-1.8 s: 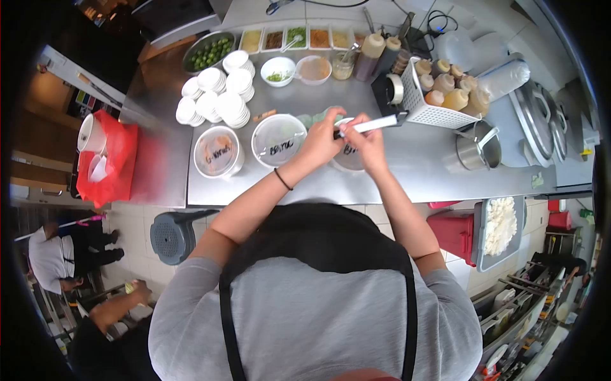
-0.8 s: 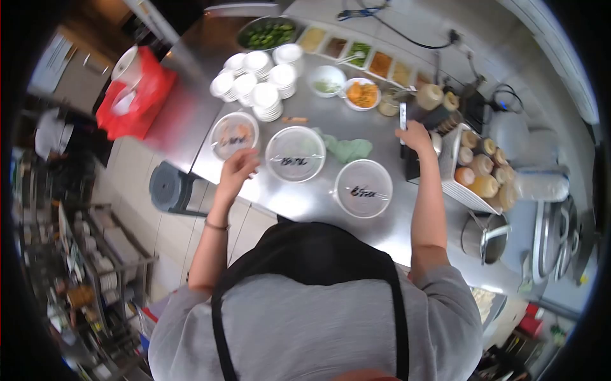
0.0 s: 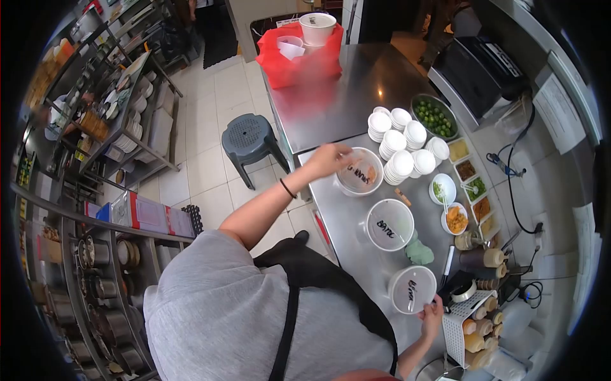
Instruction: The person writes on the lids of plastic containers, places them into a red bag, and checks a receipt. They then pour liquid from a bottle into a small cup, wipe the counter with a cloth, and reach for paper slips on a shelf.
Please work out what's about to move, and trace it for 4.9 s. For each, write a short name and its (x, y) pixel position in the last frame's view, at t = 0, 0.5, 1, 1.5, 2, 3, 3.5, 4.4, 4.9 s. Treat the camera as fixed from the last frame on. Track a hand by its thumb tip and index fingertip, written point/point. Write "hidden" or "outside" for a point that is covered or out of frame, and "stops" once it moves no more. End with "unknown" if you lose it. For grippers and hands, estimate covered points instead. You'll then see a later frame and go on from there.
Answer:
white tub with labeled clear lid: (412, 290) (431, 200) (325, 37) (284, 35) stops
red bag: (301, 63) (300, 59) (282, 59) (274, 52) stops
white paper receipt: (291, 50) (298, 56) (305, 62) (295, 50) (299, 49) (302, 60) stops
left hand: (352, 158)/(350, 150) (297, 37)/(296, 37) (306, 66)/(306, 66) (263, 41)/(260, 38) (268, 23)/(267, 17) (289, 65)/(291, 65) (291, 68)/(293, 68) (292, 62)/(294, 63) (292, 67)/(295, 68)
right hand: (426, 303)/(433, 291) (443, 219)/(455, 207) (336, 39)/(343, 34) (293, 30)/(294, 31) (299, 42)/(309, 38) (308, 67)/(310, 68) stops

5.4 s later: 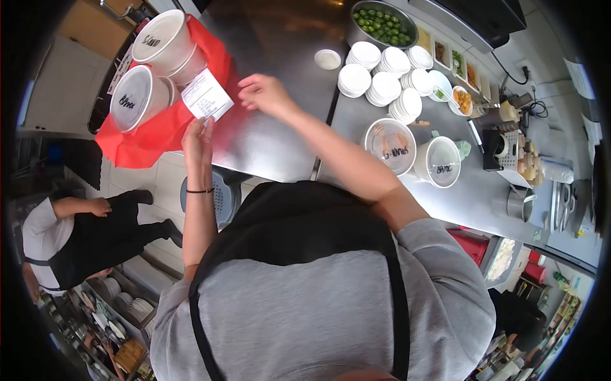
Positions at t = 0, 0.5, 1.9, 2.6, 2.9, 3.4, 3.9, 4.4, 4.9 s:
labeled lidded tub with orange food: (390, 147) (390, 147) (381, 151) (243, 52) (148, 25) (150, 16) stops
labeled lidded tub with greenish food: (439, 162) (439, 162) (439, 162) (439, 162) (439, 162) (439, 162) (438, 162) (169, 47) (119, 75)
red bag: (162, 129) (162, 129) (162, 129) (162, 129) (162, 129) (191, 102) (183, 104) (150, 135) (137, 125)
white paper receipt: (207, 96) (195, 104) (193, 110) (168, 93) stops
left hand: (200, 116)/(204, 113) (190, 125)/(191, 121) (187, 129)/(190, 123) (174, 154)/(176, 146) (136, 183)/(134, 176) (125, 131)/(107, 136) (124, 127)/(104, 131) (103, 158)/(103, 155) (71, 140)/(71, 137)
right hand: (242, 92)/(241, 86) (398, 108)/(398, 104) (402, 129)/(404, 125) (284, 22)/(284, 20) outside (365, 69)/(363, 61) (449, 177)/(451, 166) (200, 27)/(190, 10) (161, 46)/(166, 36)

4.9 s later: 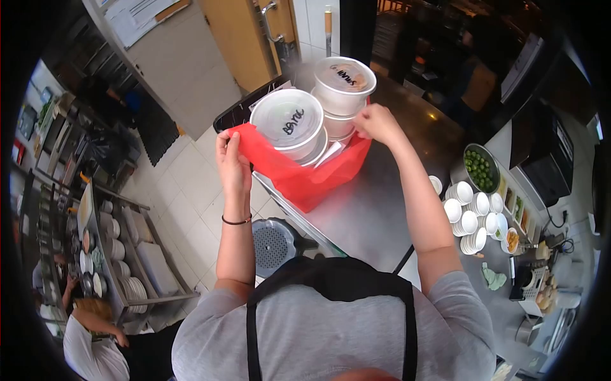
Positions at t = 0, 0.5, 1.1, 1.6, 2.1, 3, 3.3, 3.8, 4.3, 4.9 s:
labeled lidded tub with orange food: (344, 83) (344, 83) (343, 74) (372, 75) (370, 131) stops
labeled lidded tub with greenish food: (287, 122) (287, 122) (300, 106) (307, 78) (341, 130) stops
red bag: (307, 173) (318, 139) (322, 133) (339, 121) (346, 151) (334, 163) stops
white paper receipt: (330, 152) hidden hidden hidden hidden (354, 163) (359, 179) (352, 201) stops
left hand: (234, 133)/(235, 130) (226, 72)/(223, 63) (220, 44)/(220, 25) outside (289, 39)/(294, 30) (331, 190)/(322, 182) (339, 199)/(342, 190) (333, 212)/(335, 210) stops
right hand: (351, 122)/(353, 113) (379, 59)/(376, 55) (395, 21)/(392, 13) (439, 3)/outside (431, 71)/(428, 66) (360, 158)/(368, 156) (368, 170)/(364, 170) (358, 210)/(361, 213) (356, 210)/(357, 211) (357, 209)/(357, 211)

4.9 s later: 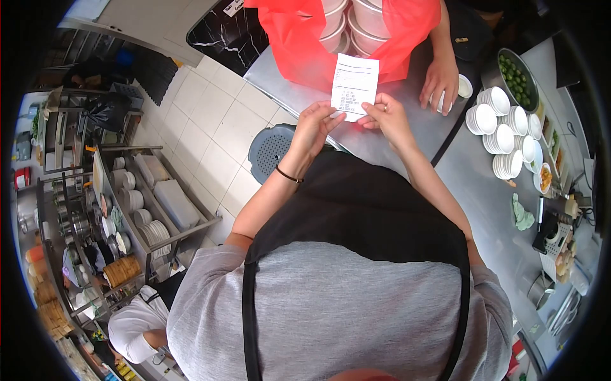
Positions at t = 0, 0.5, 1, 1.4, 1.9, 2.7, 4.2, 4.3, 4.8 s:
white paper receipt: (354, 87) (355, 87) (355, 77) (338, 73) (321, 62) (342, 67) (350, 67) stops
squeeze bottle of brown sauce: hidden hidden hidden hidden (568, 281) (572, 293) (462, 144) (463, 145) (456, 144)
left hand: (331, 105)/(335, 102) (334, 101)/(337, 98) (335, 90)/(335, 87) (317, 87)/(320, 84) (313, 65)/(314, 65) (331, 75)/(327, 75) (325, 78)/(326, 77) stops
right hand: (364, 101)/(364, 103) (366, 102)/(367, 103) (468, 159)/(467, 156) (547, 260)/(546, 259) (565, 284)/(565, 286) unknown

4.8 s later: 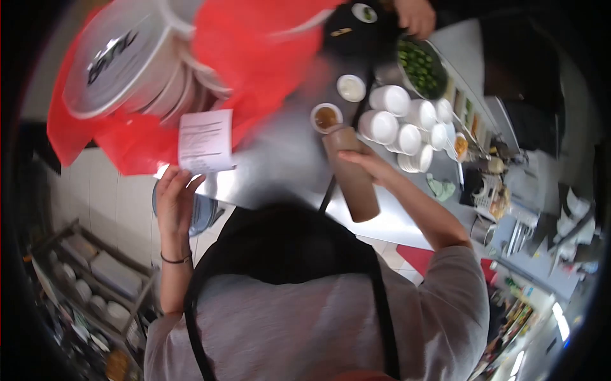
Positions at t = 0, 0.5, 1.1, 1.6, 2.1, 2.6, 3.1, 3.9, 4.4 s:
white paper receipt: (205, 141) (191, 137) (175, 134) (222, 155) (217, 170) (210, 156) (210, 156) (211, 161) (210, 165)
squeeze bottle of brown sauce: (350, 173) (487, 230) (509, 221) hidden hidden hidden hidden hidden hidden
left hand: (182, 170)/(184, 166) (174, 160)/(179, 154) (165, 151)/(168, 147) (206, 178)/(205, 173) (203, 193)/(206, 186) (195, 188)/(200, 183) (197, 182)/(200, 178) (194, 182)/(197, 177) (190, 180)/(196, 175)
right hand: (342, 152)/(340, 142) (501, 228)/(505, 221) (512, 214)/(515, 220) (512, 216)/(513, 209) (233, 183)/(231, 173) (226, 174)/(225, 171) (227, 173)/(226, 171) (228, 178)/(229, 177) unknown

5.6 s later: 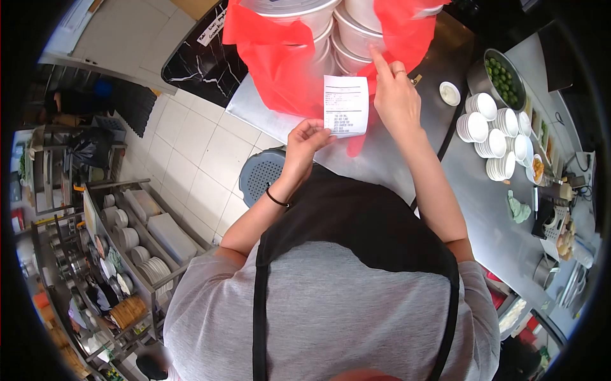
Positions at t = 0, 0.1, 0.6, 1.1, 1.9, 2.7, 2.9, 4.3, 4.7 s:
right hand: (383, 79)/(374, 50) (382, 76)/(377, 46) (360, 89)/(345, 64) (356, 75)/(332, 49) (367, 127)/(349, 109) (371, 132)/(356, 120) (370, 134)/(356, 122) (360, 84)/(344, 63) (371, 105)/(355, 90)

